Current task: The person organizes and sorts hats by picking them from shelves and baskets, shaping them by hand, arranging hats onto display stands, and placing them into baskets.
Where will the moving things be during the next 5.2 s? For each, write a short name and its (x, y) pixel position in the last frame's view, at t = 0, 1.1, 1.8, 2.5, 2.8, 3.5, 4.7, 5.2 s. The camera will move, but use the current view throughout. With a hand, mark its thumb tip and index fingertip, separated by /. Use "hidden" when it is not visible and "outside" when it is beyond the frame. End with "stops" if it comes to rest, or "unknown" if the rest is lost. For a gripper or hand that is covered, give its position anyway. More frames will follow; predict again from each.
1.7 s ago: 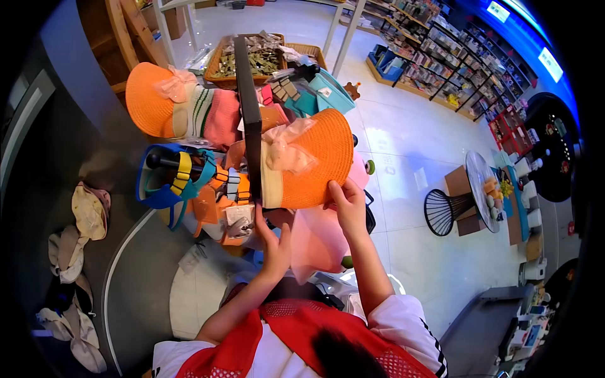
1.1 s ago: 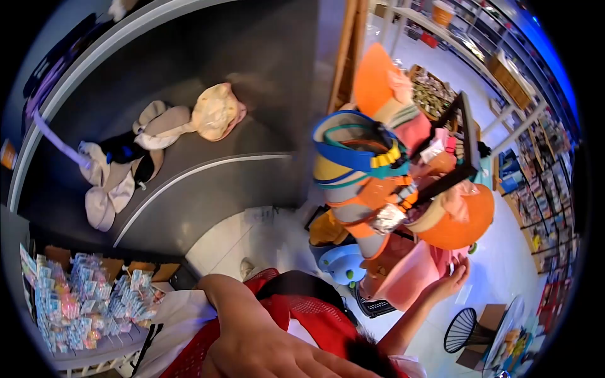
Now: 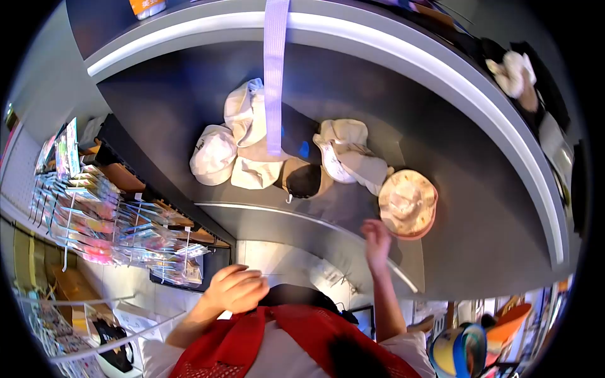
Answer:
black cap with blue logo: (299, 140) (394, 131) (395, 137) (395, 137) hidden hidden hidden hidden
tan cap with black lining: (306, 180) (306, 180) (418, 125) (382, 131) hidden hidden hidden hidden
beige hat with dark trim: (248, 115) (248, 115) (268, 119) (264, 155) (367, 112) (388, 122) hidden hidden
white cap with black lettering: (214, 155) (214, 155) (214, 155) (214, 155) (217, 153) (257, 166) hidden hidden
left hand: (256, 297)/(262, 294) (225, 181)/(230, 173) (251, 121)/(253, 115) (262, 178)/(259, 165) (211, 156)/(205, 145) (230, 153)/(234, 153) outside outside
right hand: (366, 229)/(366, 223) (358, 154)/(368, 144) (433, 142)/(434, 143) (283, 157)/(292, 147) (382, 119)/(401, 116) (284, 175)/(283, 166) outside outside

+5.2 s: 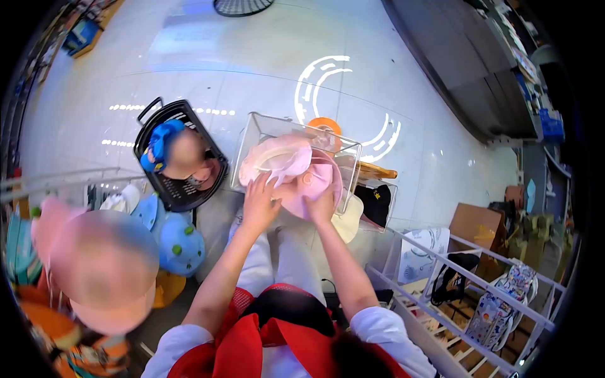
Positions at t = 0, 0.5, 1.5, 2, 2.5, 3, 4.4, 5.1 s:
pink patterned bucket hat: (274, 161) (230, 100) (365, 167) (365, 167) hidden hidden hidden hidden
pink baseball cap: (314, 187) (379, 179) (350, 188) (350, 188) (350, 188) (350, 188) hidden hidden
cream bucket hat: (348, 219) (347, 216) (346, 211) (280, 189) (300, 168) stops
black cap bunched with pink hat: (374, 203) (374, 203) (374, 203) (374, 203) (397, 207) (373, 208) hidden hidden
blue cartoon cap: (163, 144) (163, 144) (163, 144) (163, 144) (163, 144) (163, 144) (160, 140) (253, 83)
left hand: (274, 199)/(274, 184) (200, 121)/(205, 112) (312, 187)/(303, 169) (312, 211)/(301, 196) (324, 219)/(329, 202) (328, 209)/(335, 205) (169, 148)/(150, 154) (207, 125)/(195, 117)
right hand: (311, 196)/(326, 184) (383, 217)/(389, 214) (357, 223)/(355, 222) (402, 209)/(407, 204) (408, 207)/(409, 207) (384, 226)/(387, 231) (329, 136)/(340, 129) (273, 101)/(285, 98)

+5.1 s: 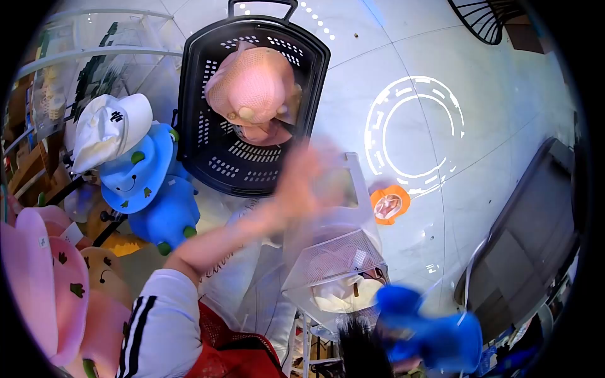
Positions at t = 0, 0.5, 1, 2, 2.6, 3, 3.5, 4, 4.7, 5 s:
blue cartoon cap: (427, 329) (323, 292) stops
pink woven hat with ears: (251, 85) (275, 104) (371, 224) (299, 229) (304, 221) (298, 235) (288, 217) (281, 202) (310, 229) (317, 236)
shiny pink wavy visor: hidden (237, 78) (237, 78) (334, 151) (331, 144) (333, 154) (325, 153) (333, 170) (355, 168) (360, 170)
green Chicago cap: hidden hidden (250, 105) (250, 105) (254, 130) (229, 104) (248, 210) (266, 221) (280, 227) (286, 234)
pink knit visor: (265, 134) (265, 134) (265, 134) (265, 134) (265, 134) (265, 134) (265, 134) (265, 134) (273, 135) (269, 119)
beige straw visor with yellow bow: (292, 104) (292, 104) (292, 104) (292, 104) (292, 104) (292, 104) (292, 104) (292, 104) (292, 104) (288, 78)
left hand: (333, 194)/(332, 156) (264, 113)/(261, 105) (302, 204)/(304, 182) (274, 135)/(280, 129) (251, 156)/(257, 149) (201, 146)/(210, 138) (234, 179)/(242, 169) (262, 198)/(271, 178) (260, 146)/(262, 144) (291, 93)/(293, 85)
right hand: (413, 305)/(421, 294) (358, 296)/(369, 291) (389, 269)/(397, 265) (318, 224)/(324, 214) (315, 204)/(326, 207) (314, 234)/(328, 229) (284, 211)/(284, 201) (292, 210)/(292, 202) (284, 191)/(283, 187) (272, 193)/(273, 189)

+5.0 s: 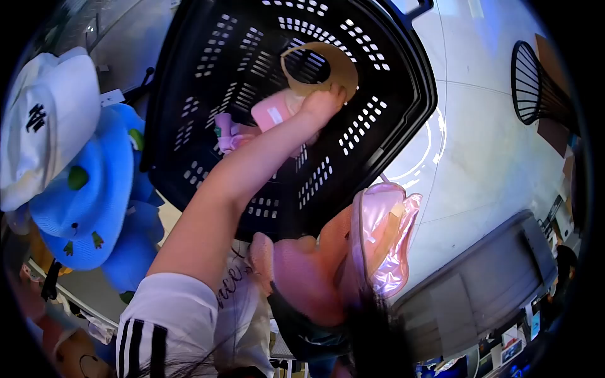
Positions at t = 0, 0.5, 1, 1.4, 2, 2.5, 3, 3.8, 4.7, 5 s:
pink woven hat with ears: (302, 274) (254, 225) (263, 246) (270, 263) (287, 73) (266, 87) (266, 87) hidden hidden hidden
shiny pink wavy visor: (383, 238) (380, 234) (372, 244) (380, 238) (454, 126) (347, 91) (347, 91) hidden hidden hidden
green Chicago cap: (307, 333) (324, 297) (340, 339) (357, 355) (206, 250) outside outside hidden hidden hidden
pink knit visor: (276, 113) (270, 206) (277, 336) (267, 360) (235, 296) (248, 369) outside outside (83, 364) (84, 371)
beige straw visor with yellow bow: (323, 71) (240, 106) (366, 245) (337, 291) (263, 266) (186, 366) outside hidden hidden hidden
left hand: (331, 103)/(337, 93) (258, 157)/(252, 156) (328, 306)/(343, 261) (298, 331)/(297, 312) (191, 278)/(188, 259) (215, 376)/(211, 360) outside unknown
right hand: (287, 266)/(286, 258) (346, 293)/(346, 285) (350, 319)/(351, 315) (400, 326)/(403, 324) (404, 368)/(416, 374) outside outside unknown

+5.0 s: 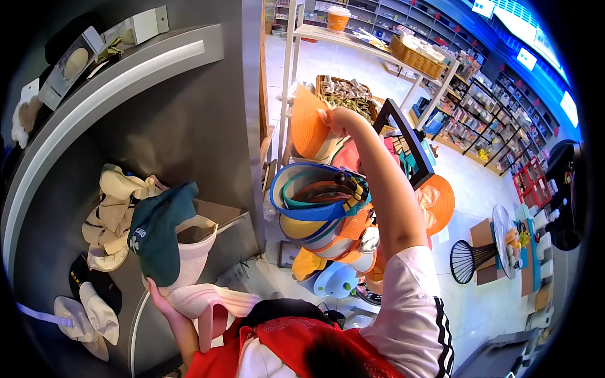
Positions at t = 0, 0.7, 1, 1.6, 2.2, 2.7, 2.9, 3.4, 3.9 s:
orange straw visor with bow: (312, 123) (286, 180) (169, 228) (153, 245) (139, 261) stops
green Chicago cap: (161, 232) (105, 250) (79, 247) (95, 211) (125, 215) (152, 217) (161, 209) (160, 211) (153, 212)
pink knit visor: (214, 308) (171, 310) (145, 303) (136, 298) (238, 194) (306, 135) stops
beige straw visor with yellow bow: (194, 250) (128, 255) (100, 255) (116, 233) (145, 234) (172, 234) (183, 226) (189, 221) (126, 242)
left hand: (145, 277)/(157, 264) (111, 291)/(119, 273) (88, 289)/(94, 273) (100, 269)/(101, 258) unknown
right hand: (316, 116)/(326, 123) (294, 152)/(290, 141) (166, 203)/(167, 198) (128, 289)/(131, 287) unknown

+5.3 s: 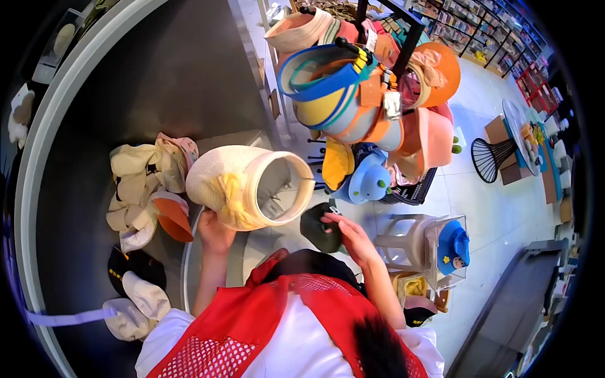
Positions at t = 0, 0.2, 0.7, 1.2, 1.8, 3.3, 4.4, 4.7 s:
orange straw visor with bow: (172, 215) (172, 215) (172, 215) (172, 215) (172, 198) (274, 213) (298, 194) (289, 182)
green Chicago cap: (321, 227) (331, 223) (298, 254) (272, 231) hidden hidden hidden hidden
beige straw visor with yellow bow: (248, 187) (302, 217) (287, 276) (244, 244) (243, 223) (326, 289) (303, 207) (301, 213)
left hand: (211, 210)/(216, 189) (263, 239)/(273, 219) (276, 227)/(284, 230) (225, 206)/(232, 205) (163, 209)/(163, 197) (260, 191)/(263, 182) (285, 187)/(290, 184) (281, 179)/(283, 171)
right hand: (339, 224)/(328, 215) (357, 224)/(337, 224) (316, 242)/(317, 256) (282, 218)/(274, 228) (273, 223)/(269, 220) (361, 273)/(349, 272) (314, 192)/(309, 192) (314, 199)/(311, 199)

